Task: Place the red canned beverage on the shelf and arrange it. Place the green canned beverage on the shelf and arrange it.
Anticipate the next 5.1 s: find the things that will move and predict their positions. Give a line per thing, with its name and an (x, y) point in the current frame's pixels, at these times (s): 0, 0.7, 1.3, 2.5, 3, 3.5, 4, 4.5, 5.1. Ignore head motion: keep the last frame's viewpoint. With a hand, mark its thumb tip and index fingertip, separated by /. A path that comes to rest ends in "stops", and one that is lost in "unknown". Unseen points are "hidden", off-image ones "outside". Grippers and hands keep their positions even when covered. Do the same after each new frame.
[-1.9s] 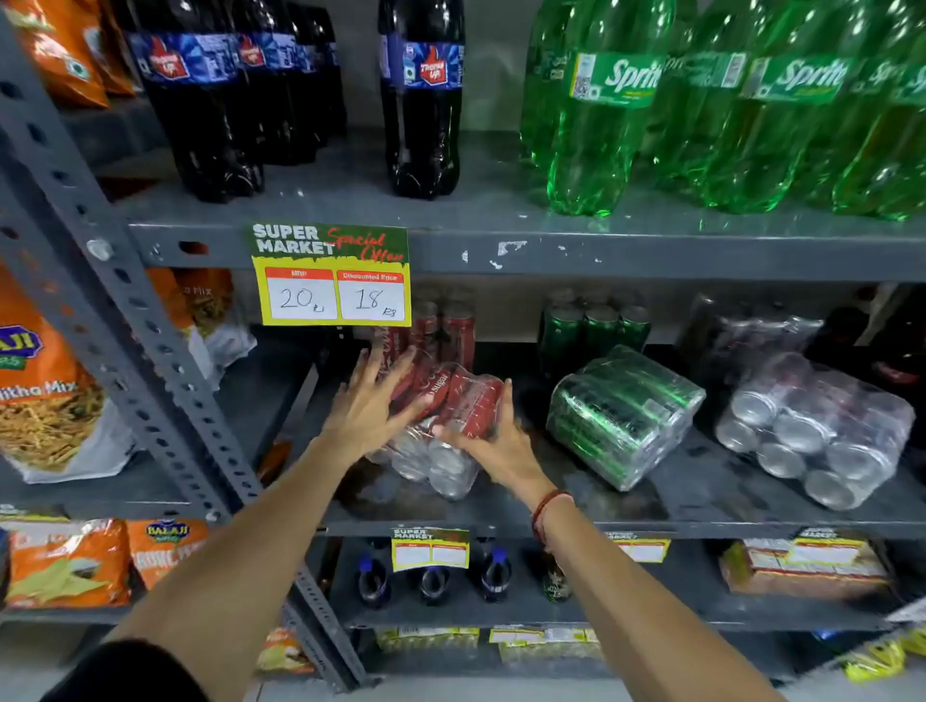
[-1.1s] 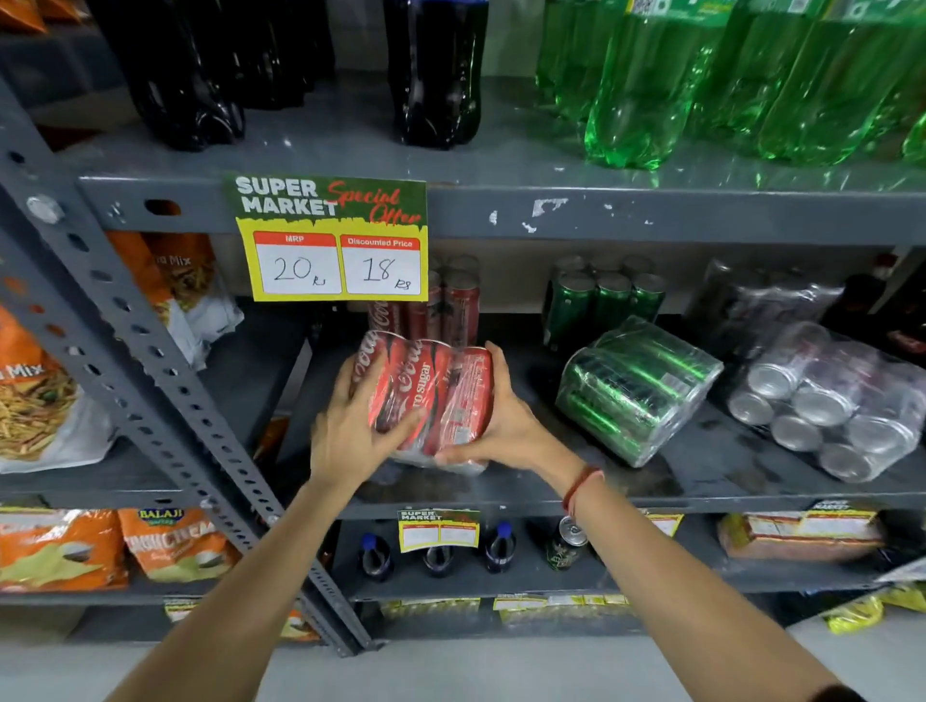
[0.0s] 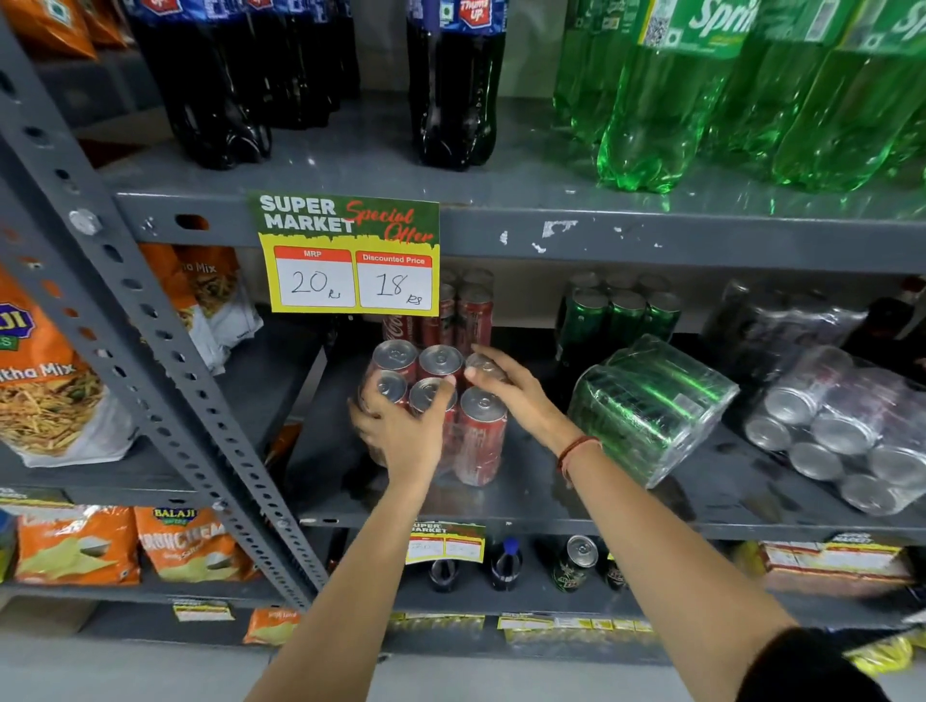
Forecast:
green Sprite can six-pack: (651, 410) (651, 410) (651, 410) (660, 409) (656, 408) (679, 409) (686, 422) stops
left hand: (452, 384)/(379, 370) (403, 374)/(362, 348) (408, 443)/(380, 360) (697, 422)/(602, 371) (698, 425)/(595, 360) (667, 468)/(633, 360) (649, 490)/(637, 414) (724, 411)/(629, 383) (645, 370)/(614, 344)
right hand: (461, 373)/(466, 350) (455, 366)/(483, 339) (445, 410)/(475, 360) (683, 394)/(709, 340) (678, 403)/(666, 344) (678, 449)/(752, 375) (701, 475)/(771, 426) (709, 379)/(695, 353) (748, 426)/(746, 392)

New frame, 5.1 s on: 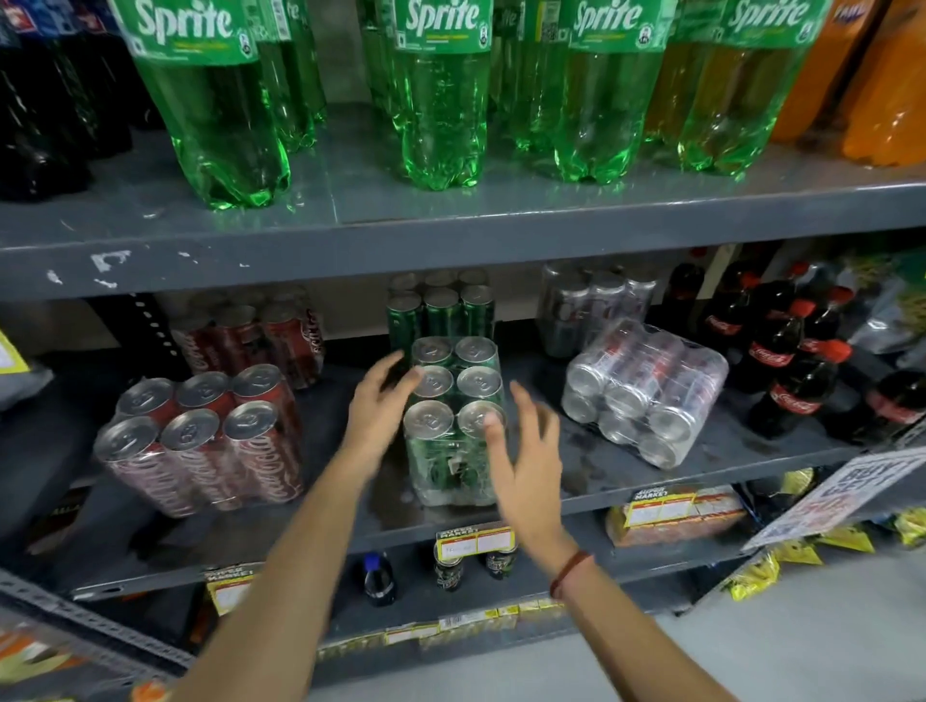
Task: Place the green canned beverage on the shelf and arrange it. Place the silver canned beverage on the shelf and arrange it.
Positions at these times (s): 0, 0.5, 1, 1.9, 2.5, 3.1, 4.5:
green Sprite can six-pack: (454, 418) (450, 406) (458, 403) (441, 402) stops
left hand: (425, 371)/(404, 347) (496, 446)/(393, 391) (436, 436)/(410, 351) (665, 387)/(620, 332) (654, 450)/(590, 359) (644, 411)/(594, 363) (716, 407)/(610, 354)
right hand: (490, 416)/(509, 379) (460, 372)/(473, 347) (476, 382)/(511, 364) (667, 377)/(712, 355) (658, 416)/(695, 349) (685, 365)/(695, 323) (645, 355)/(642, 313)

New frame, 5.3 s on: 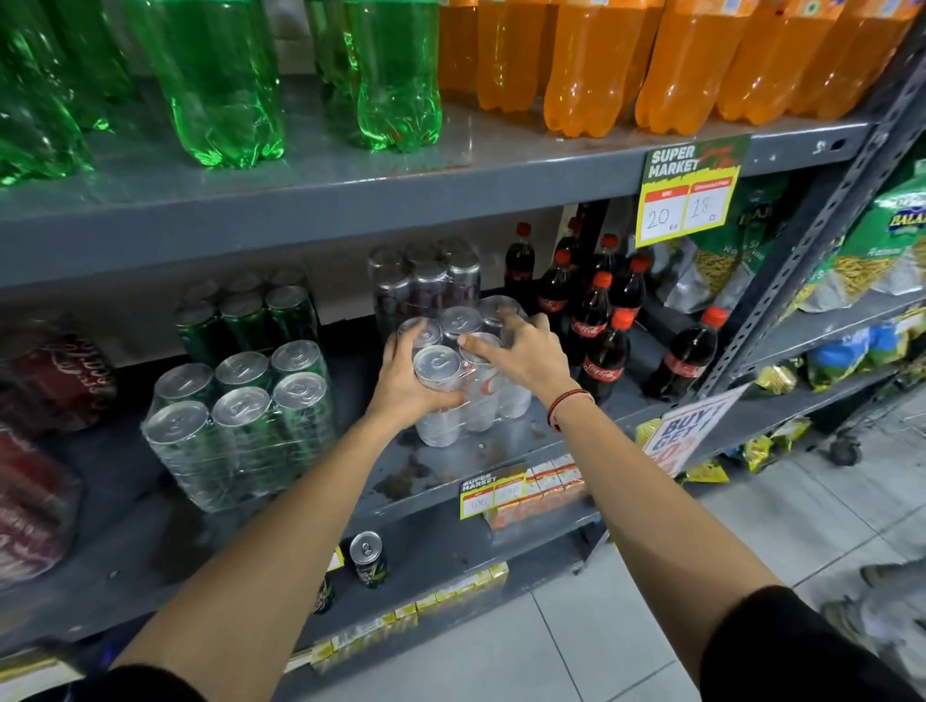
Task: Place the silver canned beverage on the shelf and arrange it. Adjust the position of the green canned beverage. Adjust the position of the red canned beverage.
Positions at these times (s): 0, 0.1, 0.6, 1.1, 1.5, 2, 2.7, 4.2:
red Coca-Cola can six-pack: (32, 501) (32, 501) (32, 501) (32, 501) (32, 501) (32, 501) (32, 501) outside
green Sprite can six-pack: (242, 424) (242, 424) (242, 424) (242, 424) (242, 424) (257, 421) (262, 459) (250, 474)
silver Diet Coke can six-pack: (466, 371) (469, 376) (484, 394) stops
left hand: (465, 397)/(425, 322) (471, 406)/(430, 328) (480, 426)/(445, 349) (476, 431)/(443, 349) (395, 405)/(329, 312) (237, 464)/(166, 374) (230, 515)/(179, 414) outside
right hand: (461, 338)/(498, 320) (466, 344)/(502, 317) (481, 362)/(515, 331) (480, 362)/(518, 331) (467, 331)/(519, 292) (253, 464)/(276, 357) (268, 502)/(290, 389) outside

